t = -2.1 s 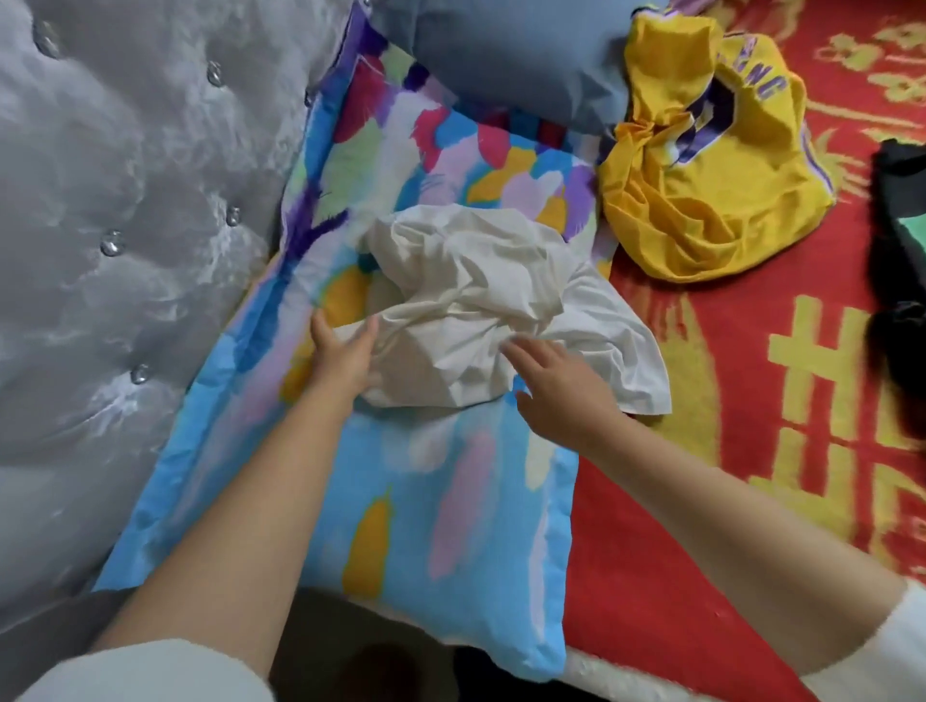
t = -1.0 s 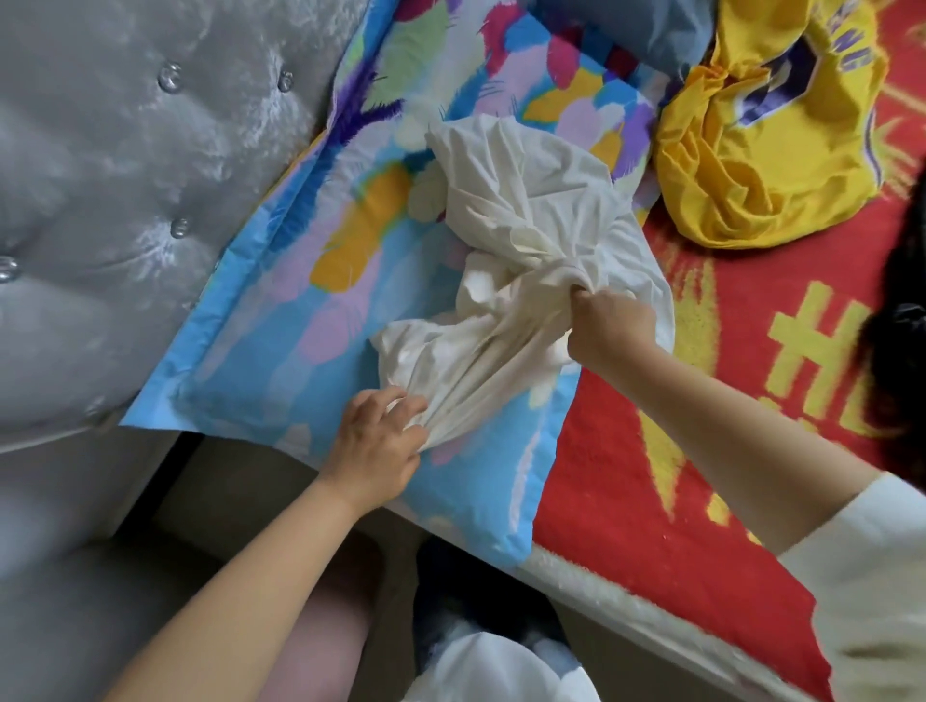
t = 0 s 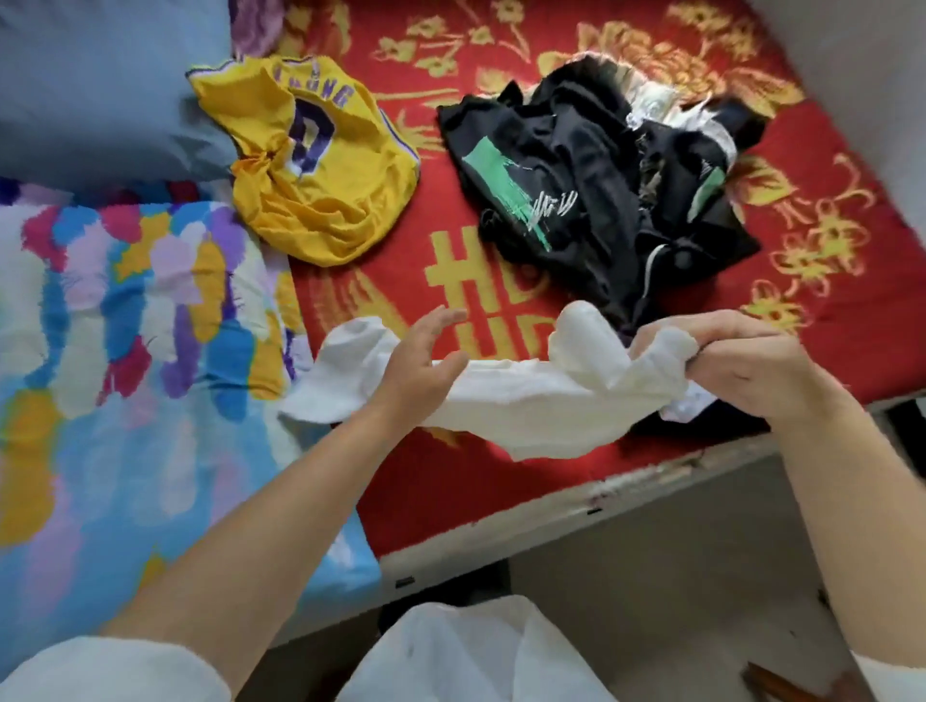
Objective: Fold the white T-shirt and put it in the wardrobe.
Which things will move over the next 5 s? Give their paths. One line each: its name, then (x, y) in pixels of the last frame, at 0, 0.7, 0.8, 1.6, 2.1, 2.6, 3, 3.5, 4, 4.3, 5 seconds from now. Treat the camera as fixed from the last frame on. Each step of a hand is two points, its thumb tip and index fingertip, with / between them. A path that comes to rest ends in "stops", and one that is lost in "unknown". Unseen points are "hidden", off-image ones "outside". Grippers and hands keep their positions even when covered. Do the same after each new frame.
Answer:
white sleeveless T-shirt: (528, 398) (597, 392) (556, 398) (484, 438) (524, 315) (626, 469) outside (604, 593) (504, 401) (484, 373) (440, 332)
left hand: (472, 347)/(474, 311) (599, 349)/(610, 332) (520, 334)/(537, 332) (399, 444)/(400, 441) (313, 331)/(326, 279) (490, 450)/(467, 566) outside (393, 473)/(377, 437) (368, 312)/(352, 315) (375, 279)/(362, 297) (311, 236)/(289, 201)
right hand: (684, 379)/(666, 397) (637, 388)/(619, 373) (577, 434)/(558, 428) (552, 420)/(546, 408) (637, 208)/(636, 199) outside outside (808, 298)/(791, 321) (572, 226)/(569, 219) (554, 237)/(551, 245) (477, 211)/(476, 181)

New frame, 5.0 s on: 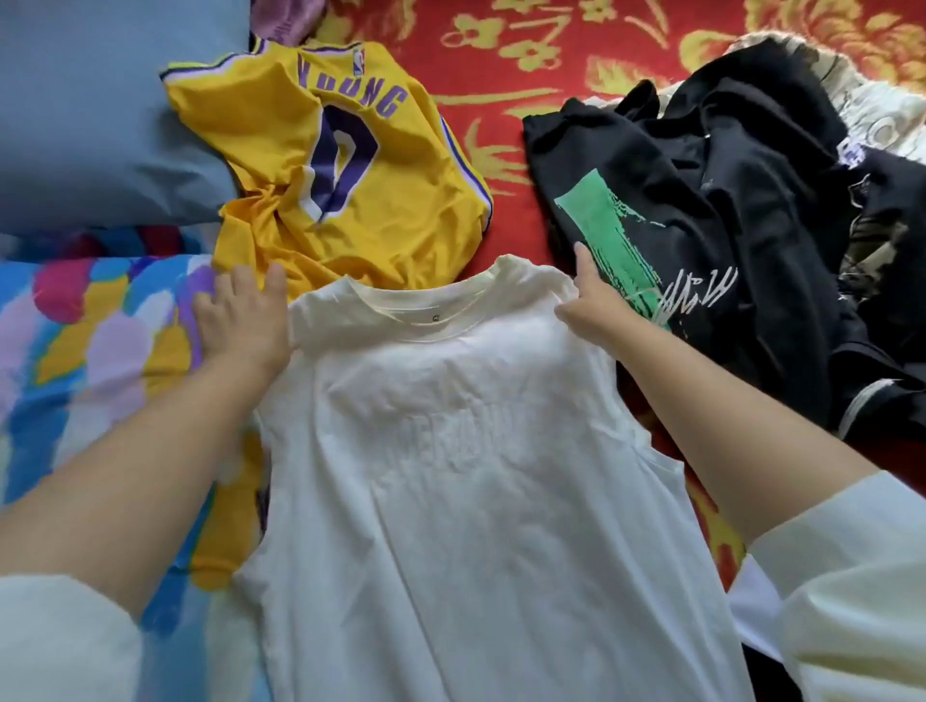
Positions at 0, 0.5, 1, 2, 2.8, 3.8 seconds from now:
white sleeveless T-shirt: (485, 507) (479, 533) (494, 558) (514, 693) outside outside
left hand: (302, 335)/(272, 281) (385, 605)/(351, 566) (388, 686)/(329, 622) outside outside outside
right hand: (567, 305)/(570, 249) (652, 479)/(655, 464) (684, 510)/(686, 471) outside outside outside

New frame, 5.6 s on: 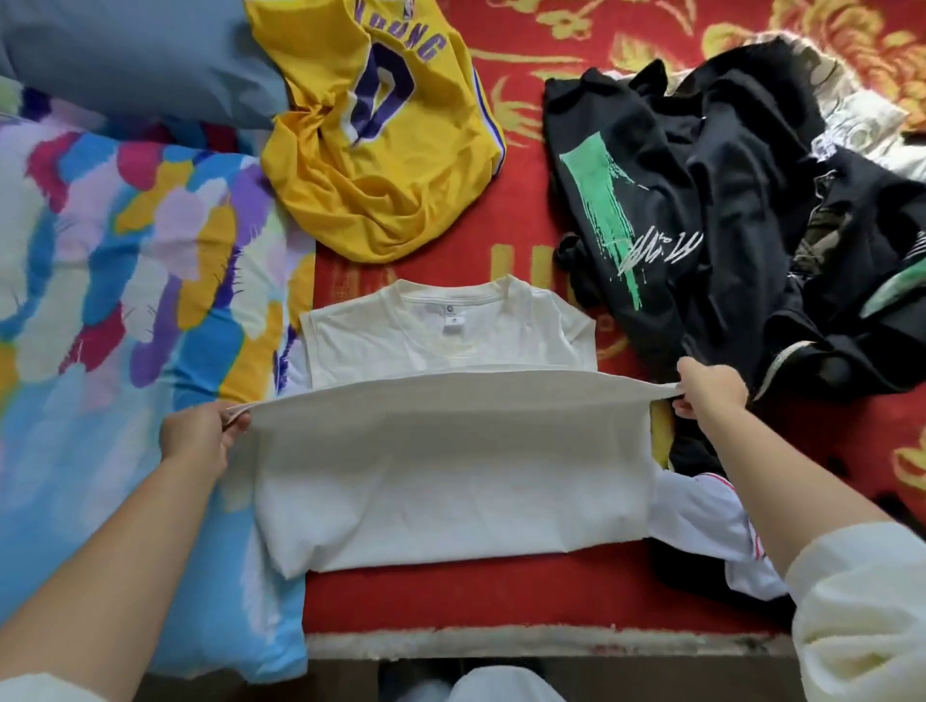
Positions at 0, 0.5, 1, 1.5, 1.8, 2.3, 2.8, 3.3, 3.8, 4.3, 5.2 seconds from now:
white sleeveless T-shirt: (456, 441) (450, 423) (443, 416) (449, 404) (445, 389) (453, 386) (455, 388) (451, 398) (443, 421) (433, 446) (527, 440)
left hand: (234, 410)/(231, 406) (301, 340)/(291, 349) (318, 333)/(300, 347) (284, 318)/(280, 329) (267, 245)/(276, 254) (307, 407)/(262, 375) (269, 492)/(277, 498) (236, 501)/(245, 509) (184, 500)/(184, 526) (172, 522)/(156, 532) (611, 414)/(641, 399)
right hand: (684, 373)/(678, 391) (569, 330)/(575, 338) (594, 312)/(603, 309) (630, 308)/(630, 309) (648, 230)/(647, 241) (627, 382)/(641, 379) (630, 483)/(623, 476) (656, 490)/(644, 482) (653, 495)/(641, 501) (613, 596)/(624, 601) (613, 592)/(644, 597)

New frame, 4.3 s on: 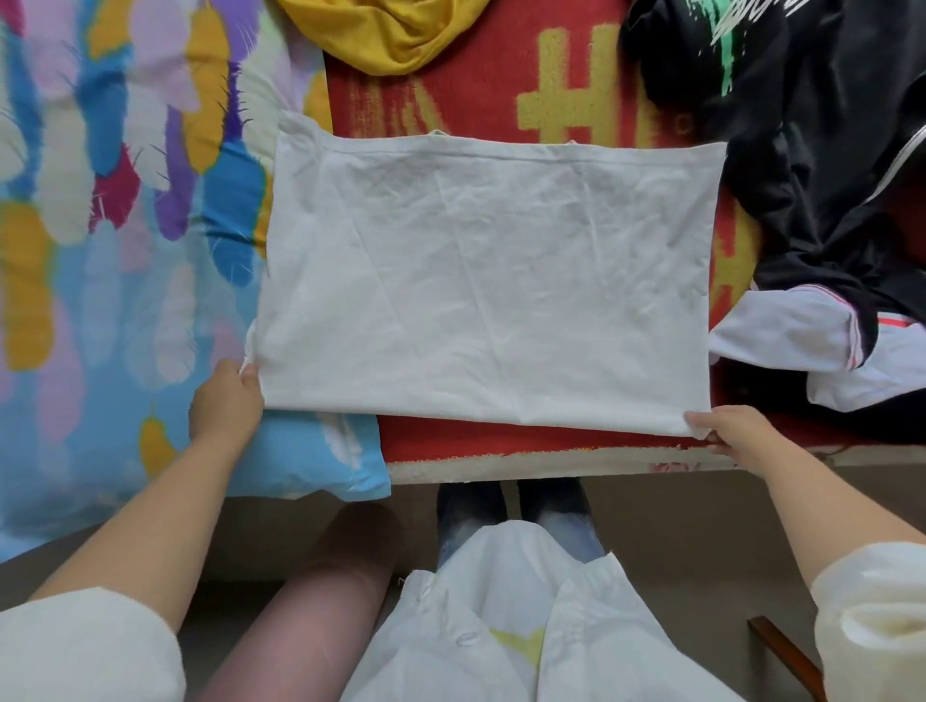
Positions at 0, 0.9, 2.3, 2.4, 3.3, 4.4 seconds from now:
white sleeveless T-shirt: (489, 282) (591, 269) (387, 264) (382, 268) (378, 268) (386, 196)
left hand: (243, 368)/(230, 380) (688, 235)/(724, 216) (315, 167)/(336, 169) (305, 170)/(327, 183) (268, 361)/(317, 348) (280, 191)/(279, 211)
right hand: (682, 419)/(691, 424) (680, 416)/(715, 417) (292, 416)/(295, 425) (271, 427)/(273, 424) (482, 378)/(464, 377) (491, 193)/(486, 211)

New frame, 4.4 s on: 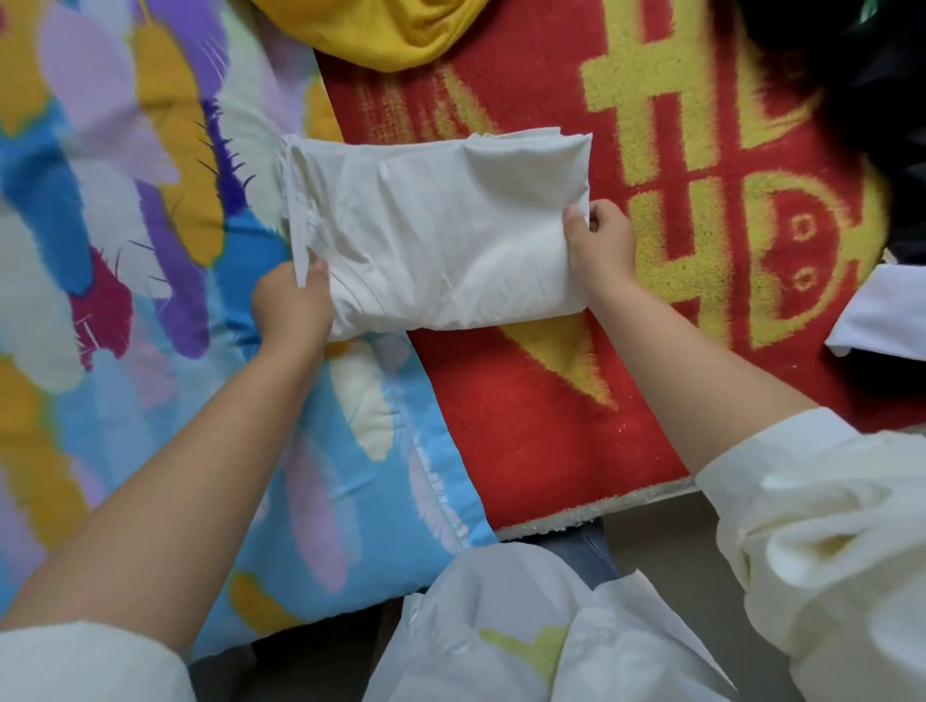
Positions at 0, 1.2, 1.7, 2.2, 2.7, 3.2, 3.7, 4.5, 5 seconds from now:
white sleeveless T-shirt: (441, 234) (579, 326) (585, 328) (572, 332) (506, 338) (500, 337) (525, 433) outside outside
left hand: (308, 257)/(307, 276) (473, 329)/(452, 331) (578, 336)/(569, 297) (480, 331)/(468, 304) (481, 309)/(442, 315) (478, 346)/(437, 331) (515, 447)/(498, 418) outside outside
right hand: (570, 205)/(569, 230) (675, 302)/(669, 304) (669, 339)/(657, 330) (643, 366)/(627, 316) (570, 322)/(549, 308) (539, 229)/(559, 198) (553, 454)/(532, 413) outside outside

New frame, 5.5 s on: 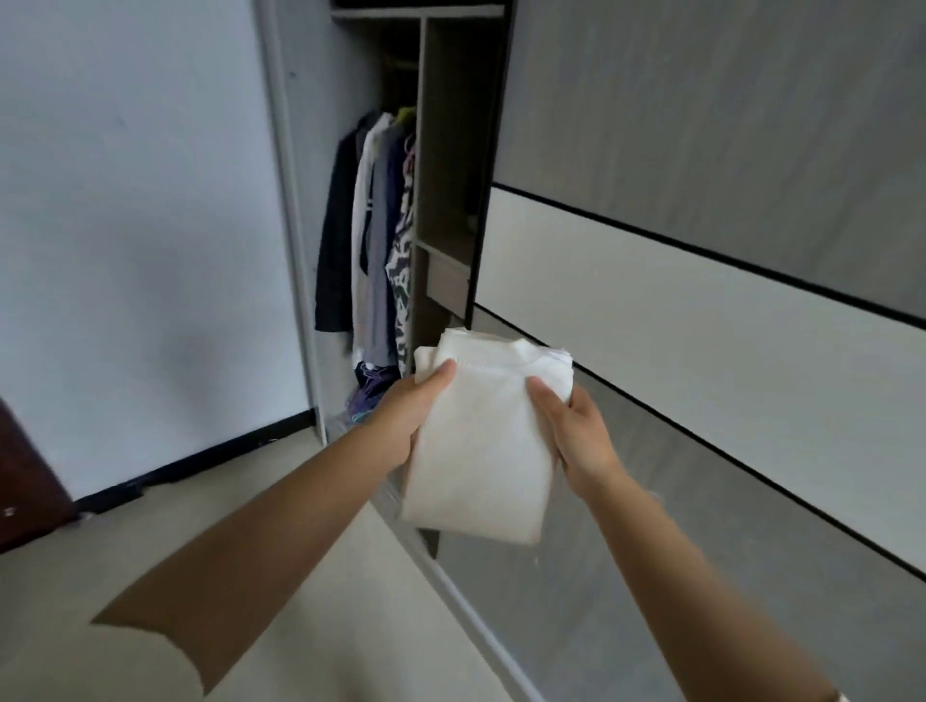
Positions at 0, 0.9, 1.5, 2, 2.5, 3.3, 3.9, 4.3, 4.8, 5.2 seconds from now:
white sleeveless T-shirt: (485, 439) (374, 230) (472, 224) (502, 242) (576, 213) (584, 249) (581, 243) (586, 250) (590, 252) (605, 261)
left hand: (456, 362)/(459, 386) (376, 207)/(381, 222) (472, 210)/(475, 219) (491, 217)/(503, 213) (561, 187)/(576, 192) (568, 238)/(574, 243) (561, 234)/(575, 232) (556, 227)/(564, 234) (538, 195)/(551, 201) (545, 213)/(556, 204)
right hand: (526, 379)/(519, 372) (393, 231)/(401, 220) (488, 216)/(501, 213) (502, 223)/(519, 242) (589, 191)/(604, 199) (589, 247)/(605, 243) (576, 248)/(592, 247) (577, 224)/(581, 244) (567, 241)/(581, 242) (577, 251)/(593, 249)

